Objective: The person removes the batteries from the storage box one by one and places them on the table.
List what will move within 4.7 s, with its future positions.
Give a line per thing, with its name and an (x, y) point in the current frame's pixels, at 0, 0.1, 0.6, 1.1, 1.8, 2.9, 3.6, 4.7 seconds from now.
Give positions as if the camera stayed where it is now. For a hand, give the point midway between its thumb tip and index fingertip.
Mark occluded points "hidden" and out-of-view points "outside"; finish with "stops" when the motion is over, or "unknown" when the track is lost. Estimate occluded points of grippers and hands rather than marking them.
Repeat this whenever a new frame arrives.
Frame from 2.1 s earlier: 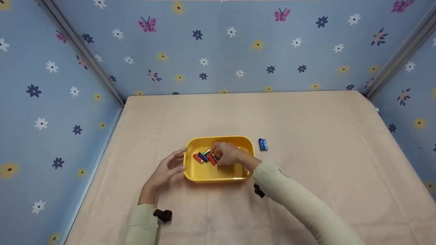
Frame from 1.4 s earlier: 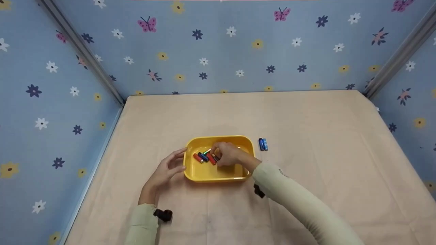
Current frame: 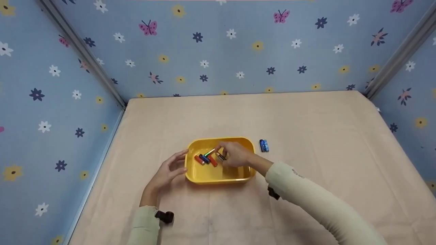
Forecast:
black and copper battery: (221, 156) (222, 155) (230, 151) (238, 145) (250, 141) (270, 139) (270, 142) (269, 144)
right hand: (214, 156) (216, 156) (223, 150) (231, 144) (244, 140) (264, 138) (264, 141) (263, 142)

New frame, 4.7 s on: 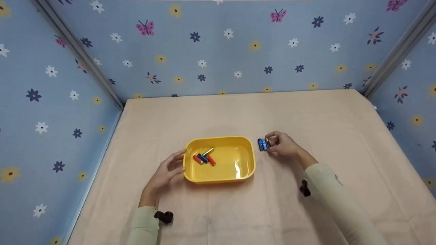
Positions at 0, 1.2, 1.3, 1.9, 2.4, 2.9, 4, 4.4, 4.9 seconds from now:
right hand: (261, 141) (262, 130) (262, 129) (250, 127) (233, 128) (220, 131) (205, 143) (205, 151) (204, 157)

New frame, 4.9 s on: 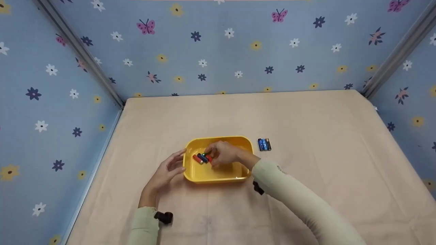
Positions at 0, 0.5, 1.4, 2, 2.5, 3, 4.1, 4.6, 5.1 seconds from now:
red battery: (210, 159) (209, 159) (208, 157) (215, 154) (223, 149) (233, 144) (258, 138) (268, 138) (271, 141)
right hand: (204, 157) (203, 160) (203, 157) (208, 154) (216, 149) (227, 144) (252, 137) (261, 137) (265, 139)

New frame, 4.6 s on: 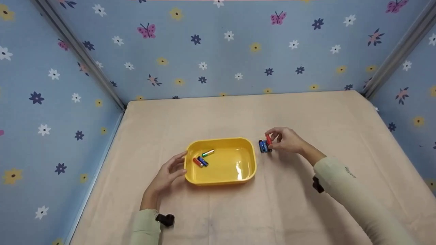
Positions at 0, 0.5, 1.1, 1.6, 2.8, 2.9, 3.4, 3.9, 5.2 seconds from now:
right hand: (262, 138) (266, 140) (266, 142) (265, 141) (265, 138) (265, 136) (265, 132) (255, 131) (216, 135)

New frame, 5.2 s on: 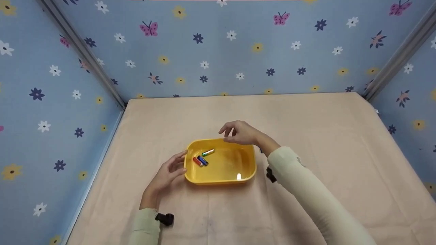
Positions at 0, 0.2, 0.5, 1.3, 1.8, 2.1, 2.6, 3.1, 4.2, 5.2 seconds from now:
green and gold battery: (208, 152) (208, 152) (208, 152) (208, 152) (207, 152) (207, 154) (206, 154) (204, 156) (203, 160) (206, 156)
right hand: (217, 135) (211, 136) (205, 138) (206, 151) (206, 153) (205, 153) (203, 150) (199, 152) (198, 161) (201, 156)

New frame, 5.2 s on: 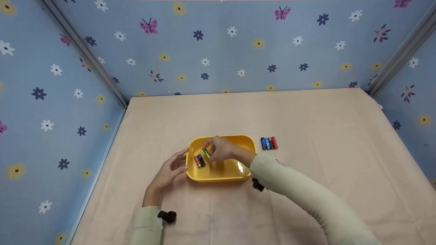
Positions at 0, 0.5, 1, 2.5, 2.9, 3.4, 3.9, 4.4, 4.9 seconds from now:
green and gold battery: (207, 153) (216, 153) (229, 146) (277, 138) (280, 139) stops
right hand: (202, 153) (211, 154) (224, 146) (271, 137) (275, 138) (273, 139) (273, 139) (273, 135) (271, 126)

